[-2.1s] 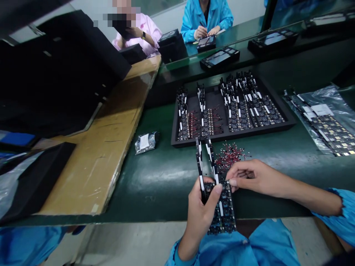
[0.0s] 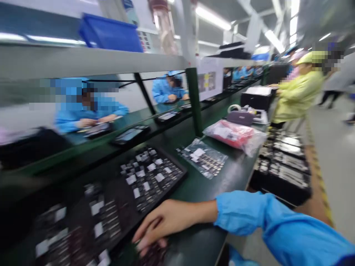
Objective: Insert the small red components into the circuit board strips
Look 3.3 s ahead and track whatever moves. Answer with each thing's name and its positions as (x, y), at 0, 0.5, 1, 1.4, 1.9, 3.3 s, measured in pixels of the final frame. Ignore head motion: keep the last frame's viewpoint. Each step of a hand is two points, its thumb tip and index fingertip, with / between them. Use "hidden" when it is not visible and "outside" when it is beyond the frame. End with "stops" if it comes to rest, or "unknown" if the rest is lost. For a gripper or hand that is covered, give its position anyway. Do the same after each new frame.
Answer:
right hand: (138, 256)/(139, 254) outside outside outside outside outside

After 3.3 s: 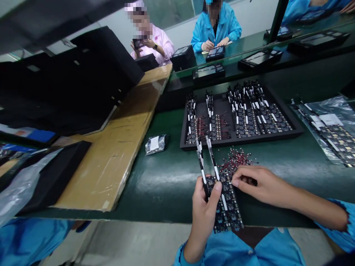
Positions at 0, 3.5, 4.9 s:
left hand: (219, 185)/(215, 181) (216, 187)/(207, 178) (216, 185)/(208, 175)
right hand: (234, 182)/(235, 188) (263, 176)/(250, 182) (244, 162)/(243, 161)

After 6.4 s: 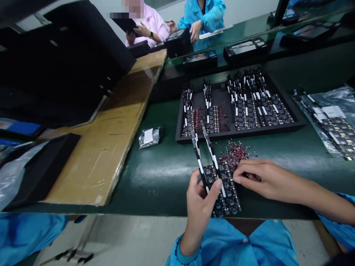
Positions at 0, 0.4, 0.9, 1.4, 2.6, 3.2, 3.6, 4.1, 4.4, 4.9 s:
black circuit board strip panel with cables: (220, 188) (220, 189) (217, 188) (217, 187) (219, 180) (211, 177) (211, 174) (213, 175) stops
left hand: (220, 182)/(211, 170) (219, 183)/(211, 171) (220, 182)/(212, 169) (220, 182)/(212, 169) (215, 181)/(206, 166) (207, 179)/(194, 163) (210, 180)/(193, 163) (213, 181)/(194, 162) (215, 183)/(198, 163) (215, 183)/(199, 163)
right hand: (237, 183)/(233, 187) (235, 181)/(236, 186) (235, 189)/(233, 188) (233, 184)/(232, 187) (245, 144)/(241, 146) (241, 159)/(236, 155) (239, 182)/(235, 182) (235, 183)/(232, 183) (235, 183)/(232, 182) (235, 180)/(237, 184)

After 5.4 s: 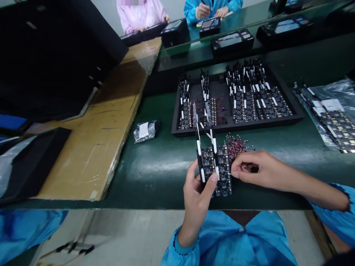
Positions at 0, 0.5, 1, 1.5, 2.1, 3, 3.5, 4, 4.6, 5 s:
left hand: (215, 176)/(199, 156) (215, 177)/(200, 156) (216, 178)/(204, 158) (214, 177)/(199, 157) (213, 176)/(198, 158) (215, 175)/(204, 159) (215, 175)/(207, 161) (210, 174)/(196, 158) stops
right hand: (235, 177)/(235, 178) (235, 179)/(234, 178) (233, 175)/(234, 177) (232, 175)/(234, 176) (231, 169)/(232, 173) (232, 176)/(233, 177) (231, 177)/(233, 178) (246, 145)/(244, 148) (241, 148)/(239, 150) (244, 145)/(242, 145)

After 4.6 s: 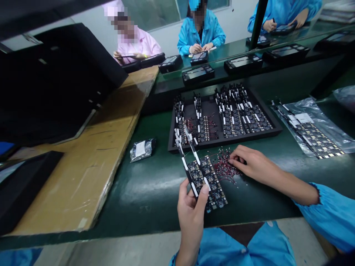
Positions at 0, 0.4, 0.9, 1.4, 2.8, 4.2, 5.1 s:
right hand: (232, 160)/(231, 162) (235, 157)/(233, 158) (238, 159)/(235, 160) (235, 160)/(234, 162) (227, 191)/(222, 190) (227, 192)/(222, 195) (226, 193)/(222, 193)

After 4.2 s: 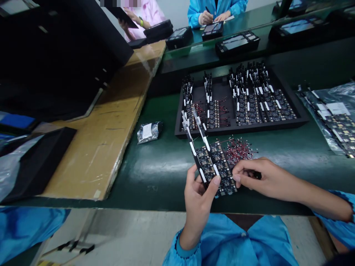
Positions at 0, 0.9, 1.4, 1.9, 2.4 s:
right hand: (237, 183)/(231, 185) (235, 184)/(230, 183) (238, 182)/(236, 183) (240, 180)/(230, 179) (252, 154)/(248, 155)

